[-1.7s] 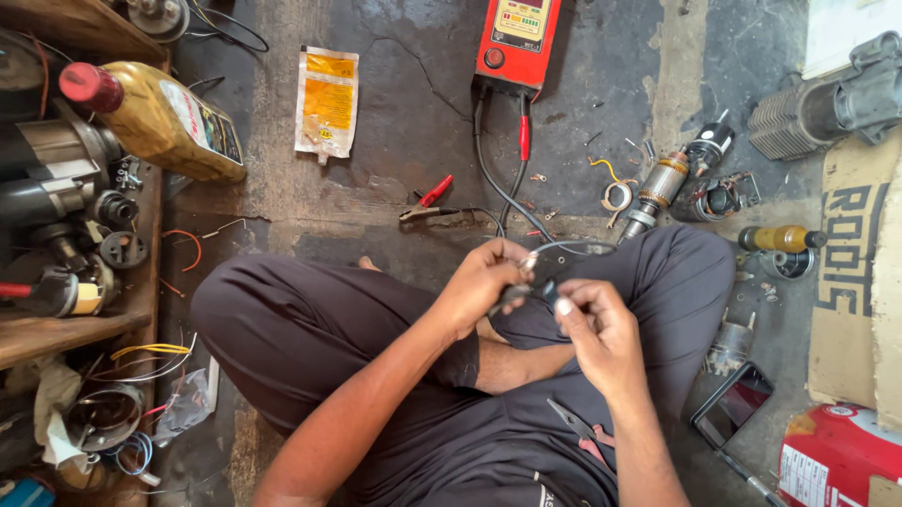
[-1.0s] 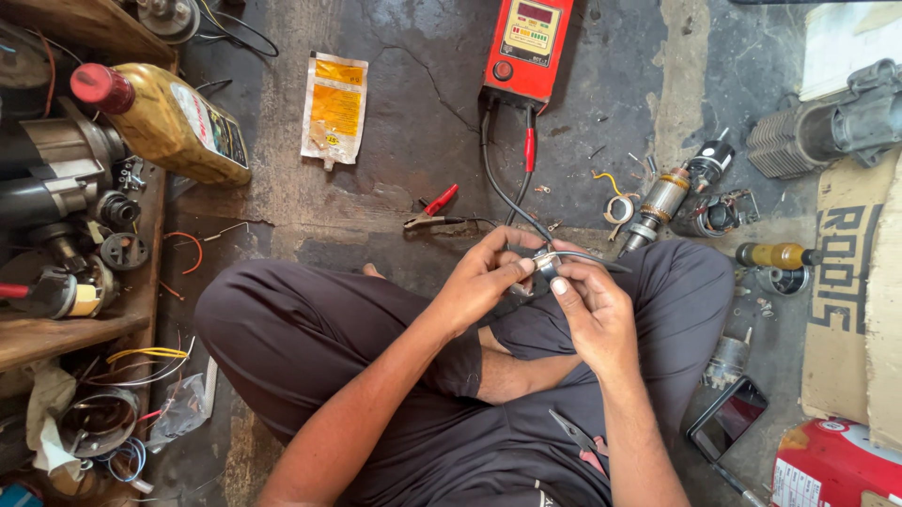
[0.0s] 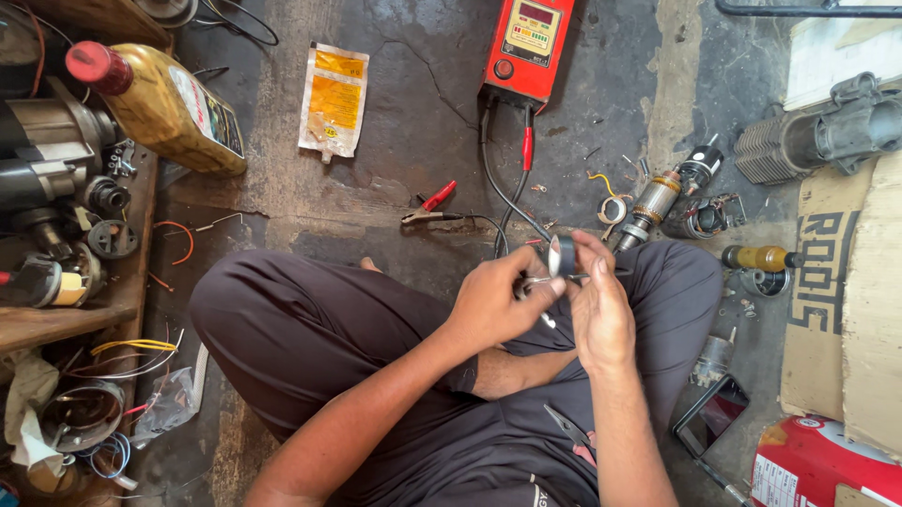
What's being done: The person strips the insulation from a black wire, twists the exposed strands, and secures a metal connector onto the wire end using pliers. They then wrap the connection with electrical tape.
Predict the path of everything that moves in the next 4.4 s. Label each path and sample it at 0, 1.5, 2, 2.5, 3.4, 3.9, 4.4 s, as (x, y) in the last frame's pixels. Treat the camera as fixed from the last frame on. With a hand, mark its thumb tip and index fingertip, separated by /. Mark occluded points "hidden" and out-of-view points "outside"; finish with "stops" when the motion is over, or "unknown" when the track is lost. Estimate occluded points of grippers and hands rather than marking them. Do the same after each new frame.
black electrical tape roll: (561, 255) (548, 262) (562, 287) (553, 262) (567, 293) (558, 262) (569, 295)
black cable with metal clamp: (540, 231) (536, 239) (536, 242) (536, 242) (540, 249) (538, 241) (542, 251)
left hand: (551, 291)/(531, 286) (533, 259)/(517, 278) (542, 280)/(545, 261) (554, 287)/(538, 290) (546, 281)/(535, 274) (545, 272)/(540, 301) (547, 282)/(545, 276)
right hand: (601, 258)/(575, 232) (558, 303)/(567, 275) (576, 291)/(566, 288) (585, 291)/(575, 271) (592, 298)/(574, 291) (576, 310)/(581, 285) (584, 307)/(579, 297)

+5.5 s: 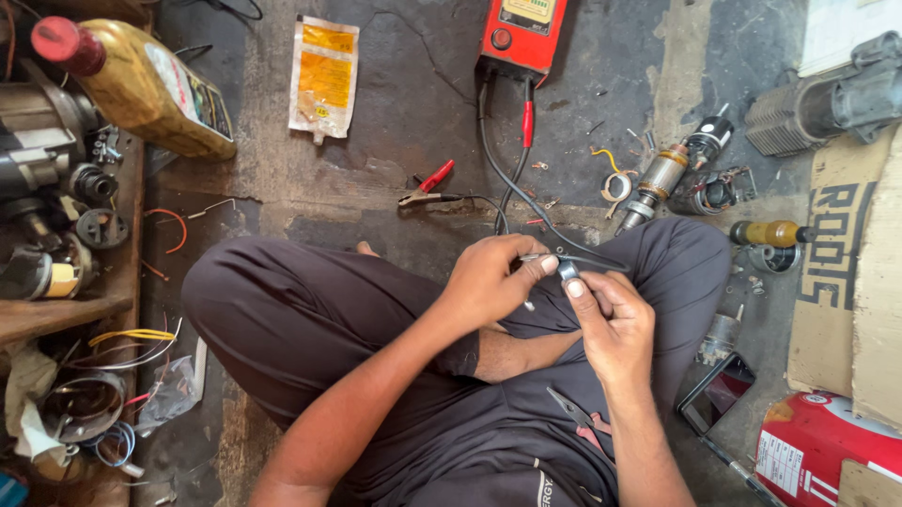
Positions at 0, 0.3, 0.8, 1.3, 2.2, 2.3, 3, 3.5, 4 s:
black electrical tape roll: (568, 273) (573, 286) (567, 245) (571, 272) (574, 263) (580, 262) (573, 251) (581, 272) (590, 272)
left hand: (550, 264)/(543, 262) (554, 275)/(563, 244) (564, 263)/(553, 279) (550, 272)/(546, 271) (557, 264)/(556, 294) (561, 279)/(562, 288) (565, 278)/(558, 273) (559, 285)/(558, 278) (571, 298)/(567, 280)
right hand: (569, 287)/(572, 278) (592, 281)/(583, 279) (606, 278)/(590, 277) (578, 283)/(580, 278) (570, 292)/(578, 270) (573, 290)/(575, 275) (613, 287)/(603, 270) (581, 294)/(582, 281) (624, 295)/(602, 271)

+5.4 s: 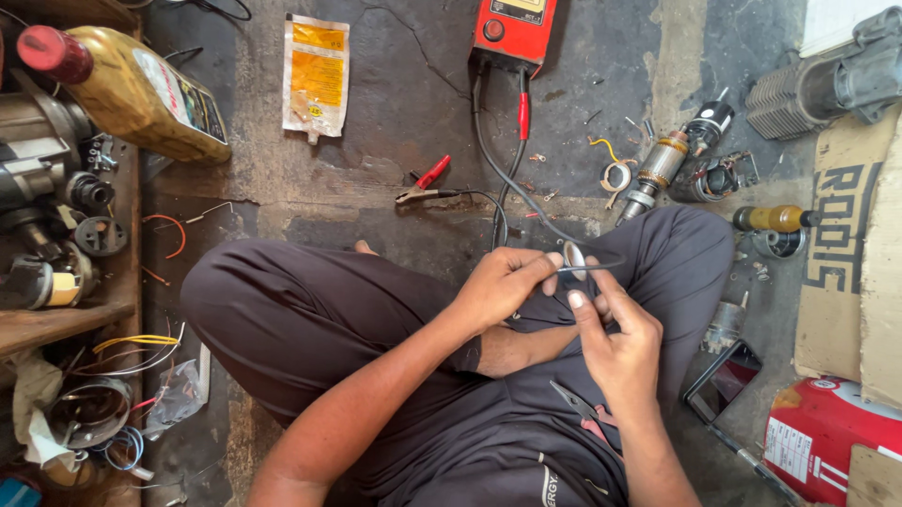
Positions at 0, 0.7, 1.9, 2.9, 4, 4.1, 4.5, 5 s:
red alligator clip with black lead: (424, 186) (424, 186) (424, 186) (424, 186) (424, 186) (424, 186) (424, 186) (404, 180)
left hand: (557, 259)/(550, 292) (568, 284)/(558, 276) (557, 260)/(555, 283) (540, 259)/(543, 251) (588, 306)/(590, 309) (581, 310)/(572, 288) (577, 315)/(571, 312) (456, 212)/(467, 189)
right hand: (576, 298)/(591, 268) (608, 290)/(596, 272) (583, 296)/(583, 279) (551, 251)/(554, 249) (630, 273)/(614, 282) (638, 266)/(620, 283) (623, 267)/(614, 282) (620, 272)/(626, 286)

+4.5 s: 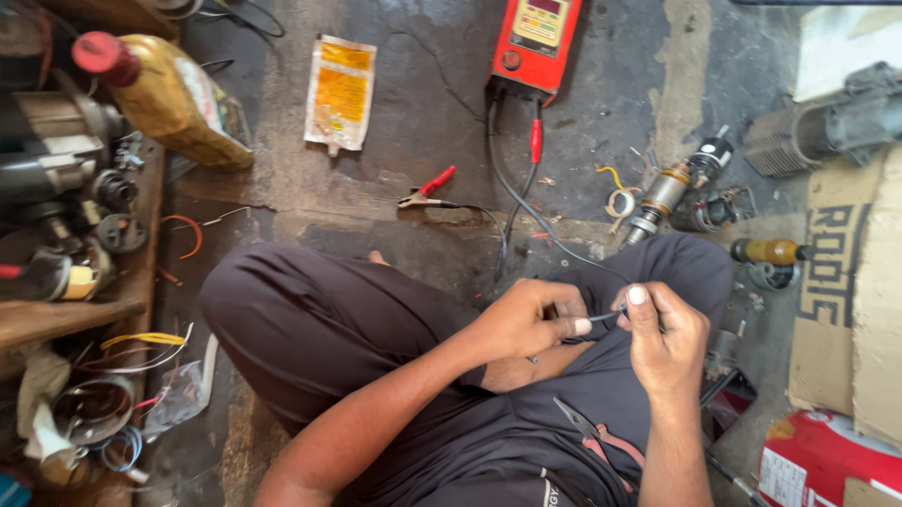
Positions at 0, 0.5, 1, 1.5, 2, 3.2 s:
black cable with metal clamp: (567, 251) (580, 243) (591, 238) (574, 209) stops
red alligator clip with black lead: (427, 193) (427, 190) (471, 240) (526, 303) (531, 194) (529, 207)
left hand: (585, 330)/(579, 327) (469, 226)/(480, 203) (517, 230)/(514, 232) (543, 271)/(562, 247) (536, 246)/(556, 226) (548, 259)/(557, 235)
right hand: (632, 285)/(622, 300) (628, 290)/(633, 305) (642, 305)/(615, 310) (581, 282)/(578, 279) (566, 275)/(564, 264) (564, 275)/(562, 263)

